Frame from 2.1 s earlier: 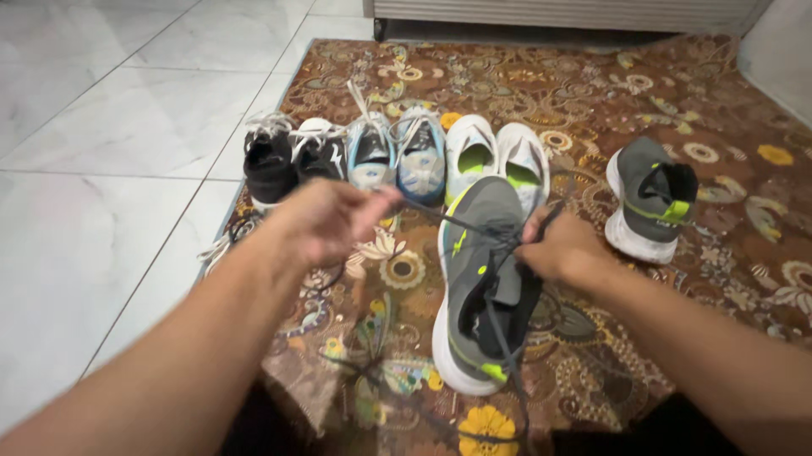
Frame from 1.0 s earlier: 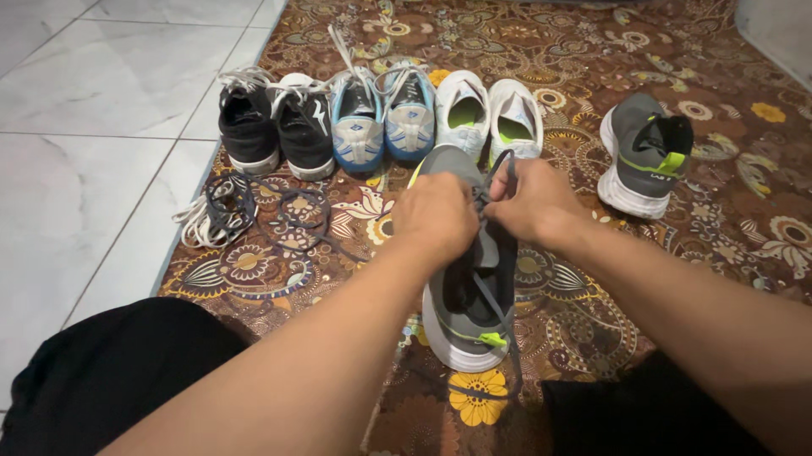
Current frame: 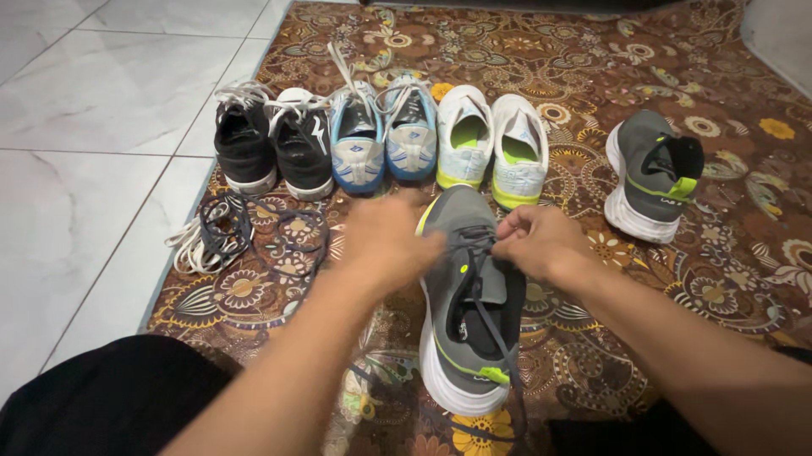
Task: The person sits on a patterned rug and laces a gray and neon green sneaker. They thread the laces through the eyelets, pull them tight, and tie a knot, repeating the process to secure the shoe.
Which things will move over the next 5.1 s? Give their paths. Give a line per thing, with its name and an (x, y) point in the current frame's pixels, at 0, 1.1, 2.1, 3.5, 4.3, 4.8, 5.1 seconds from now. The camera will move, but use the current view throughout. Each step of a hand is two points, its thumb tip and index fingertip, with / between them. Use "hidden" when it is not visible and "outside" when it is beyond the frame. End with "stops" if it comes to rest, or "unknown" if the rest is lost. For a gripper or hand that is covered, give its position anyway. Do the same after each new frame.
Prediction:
gray and neon green sneaker: (471, 296) (481, 307) (496, 200) (493, 206) stops
dark gray shoelace: (480, 247) (497, 260) (489, 147) (497, 140) (479, 162) stops
left hand: (441, 235)/(422, 198) (494, 259)/(468, 240) outside/(271, 2) (458, 144)/(453, 155) (460, 165)/(456, 169) (464, 162)/(456, 165) (470, 165)/(459, 168)
right hand: (496, 253)/(505, 241) (503, 255)/(498, 256) (531, 187)/(545, 175) unknown

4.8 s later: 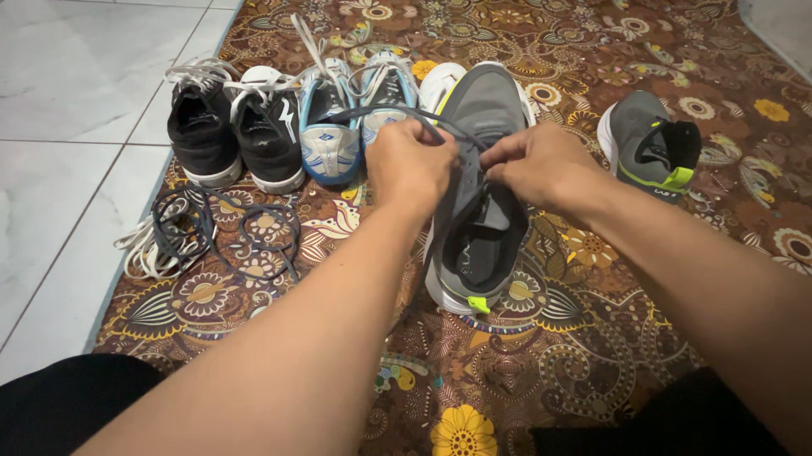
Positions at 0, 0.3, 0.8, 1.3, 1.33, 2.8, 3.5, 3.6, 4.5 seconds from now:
dark gray shoelace: (472, 142) (472, 143) (472, 147) (473, 147) (473, 147) (492, 134) (468, 165) (468, 170) (483, 179)
left hand: (451, 144)/(443, 147) (458, 148)/(446, 151) (459, 150)/(451, 151) (462, 148)/(453, 150) (461, 149)/(455, 149) (469, 177)/(438, 198) (476, 185)/(437, 165) (475, 187)/(435, 172) (461, 187)/(441, 181)
right hand: (493, 180)/(487, 163) (487, 178)/(481, 166) (492, 172)/(483, 164) (491, 175)/(484, 166) (491, 175)/(484, 166) outside (488, 180)/(488, 156) (482, 187)/(485, 170) (501, 250)/(518, 273)

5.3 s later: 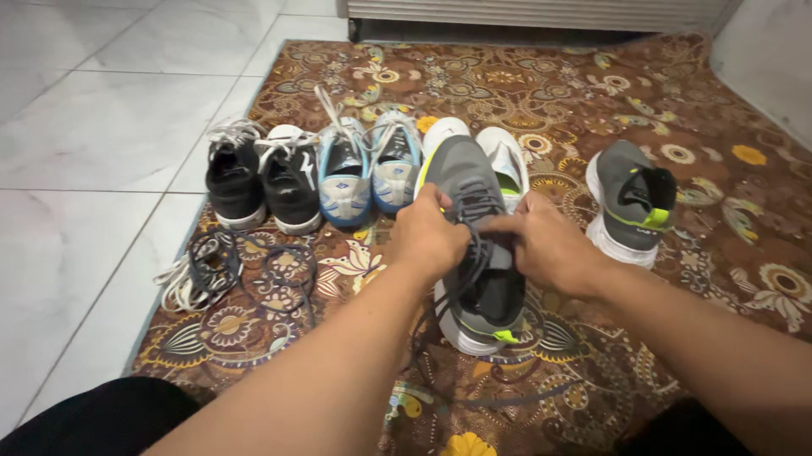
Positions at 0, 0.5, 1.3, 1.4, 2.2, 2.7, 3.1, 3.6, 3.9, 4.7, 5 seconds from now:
dark gray shoelace: (475, 222) (487, 191) (536, 114) (512, 134) (468, 213) (466, 214) (469, 215) (469, 216) (467, 221) stops
left hand: (461, 233)/(441, 208) (468, 170)/(469, 176) (558, 165)/(544, 180) (523, 183)/(515, 193) (447, 217)/(447, 216) (453, 224)/(451, 220) (461, 222)/(460, 217) (493, 244)/(456, 226) (482, 247)/(447, 243) (468, 226)/(458, 244) (492, 269)/(451, 253)
right hand: (516, 250)/(487, 232) (539, 120)/(539, 123) (536, 19)/(535, 21) (527, 23)/(525, 27) (487, 237)/(488, 239) (488, 242)/(483, 239) (487, 241)/(481, 238) (484, 237)/(485, 237) (486, 232)/(490, 239) (482, 244)/(480, 237) (487, 243)/(493, 249)

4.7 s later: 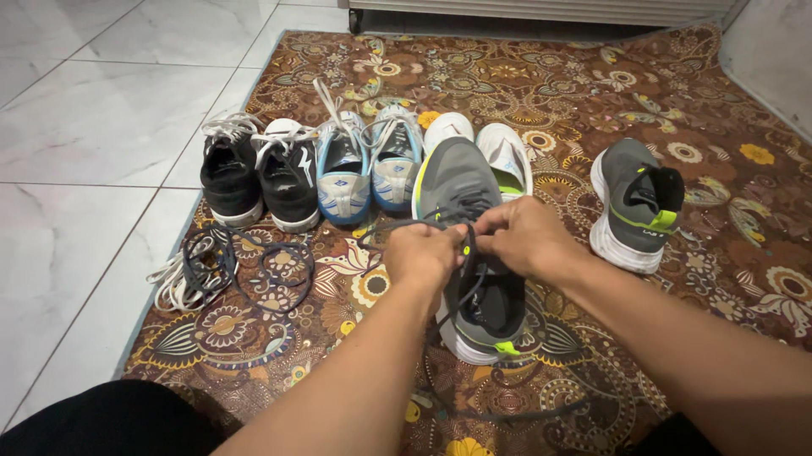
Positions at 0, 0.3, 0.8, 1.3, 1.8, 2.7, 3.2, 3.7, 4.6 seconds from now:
dark gray shoelace: (466, 223) (466, 222) (478, 222) (490, 222) (475, 216) (471, 224) (480, 225) (476, 219) (482, 225)
left hand: (467, 226)/(456, 245) (491, 270)/(449, 253) (456, 253)/(431, 259) (457, 256)/(433, 260) (471, 241)/(450, 234) (462, 228)/(453, 234) (467, 226)/(468, 220) (487, 265)/(465, 234) (481, 236)/(468, 234)
right hand: (481, 244)/(479, 236) (487, 243)/(492, 249) (561, 196)/(565, 205) outside (501, 203)/(501, 201) (481, 248)/(484, 237) (485, 245)/(485, 240) (485, 252)/(487, 250) (494, 237)/(500, 240)

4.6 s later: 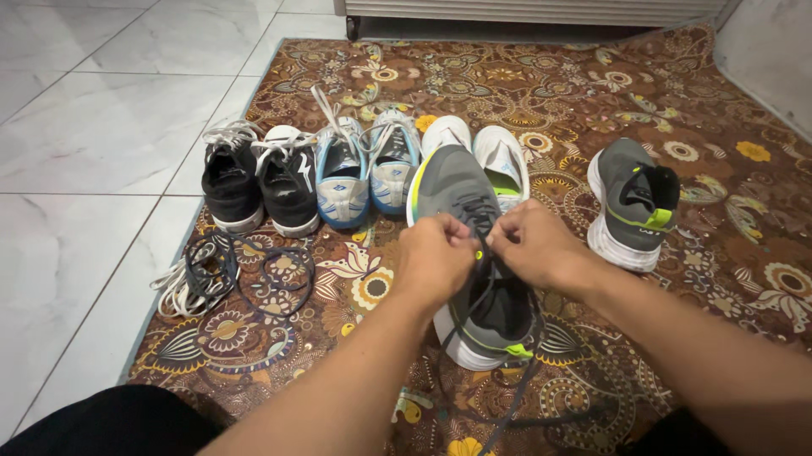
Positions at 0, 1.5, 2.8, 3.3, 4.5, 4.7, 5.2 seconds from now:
gray and neon green sneaker: (476, 256) (461, 257) (456, 258) (455, 255) (470, 257) stops
dark gray shoelace: (478, 228) (453, 230) (444, 228) (448, 233) (509, 103) (457, 200) (520, 149)
left hand: (477, 240)/(465, 237) (455, 241)/(437, 247) (433, 242)/(422, 245) (437, 240)/(421, 234) (520, 137)/(519, 142) (438, 92)/(453, 124) (443, 141)/(416, 134)
right hand: (491, 240)/(498, 242) (464, 245)/(476, 239) (455, 249)/(462, 249) (458, 238)/(462, 242) outside (565, 127)/(558, 152) (555, 209)/(552, 221)

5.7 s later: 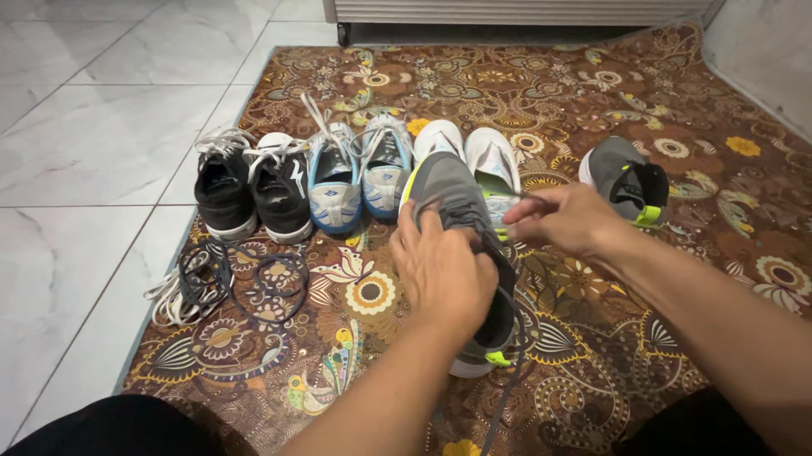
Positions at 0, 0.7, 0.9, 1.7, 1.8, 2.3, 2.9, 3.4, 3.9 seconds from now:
gray and neon green sneaker: (467, 260) (469, 260) (471, 259) (470, 259) (469, 258) (467, 263) (477, 282) (483, 292) (478, 289)
dark gray shoelace: (482, 209) (497, 205) (496, 208) (492, 212) (489, 210) (487, 211) (475, 241) (491, 252) (491, 251)
left hand: (483, 261)/(476, 246) (484, 255)/(483, 242) (483, 255)/(482, 242) (482, 250)/(480, 241) (482, 249)/(478, 241) (477, 244)/(473, 243) (327, 235)/(326, 247) (466, 262)/(446, 216) (469, 255)/(467, 265)
right hand: (516, 234)/(512, 222) (515, 243)/(511, 235) (517, 241)/(510, 235) (503, 235)/(499, 231) (499, 234)/(496, 228) (498, 264)/(506, 243) (515, 270)/(517, 249) (504, 275)/(506, 248) (510, 265)/(515, 251)

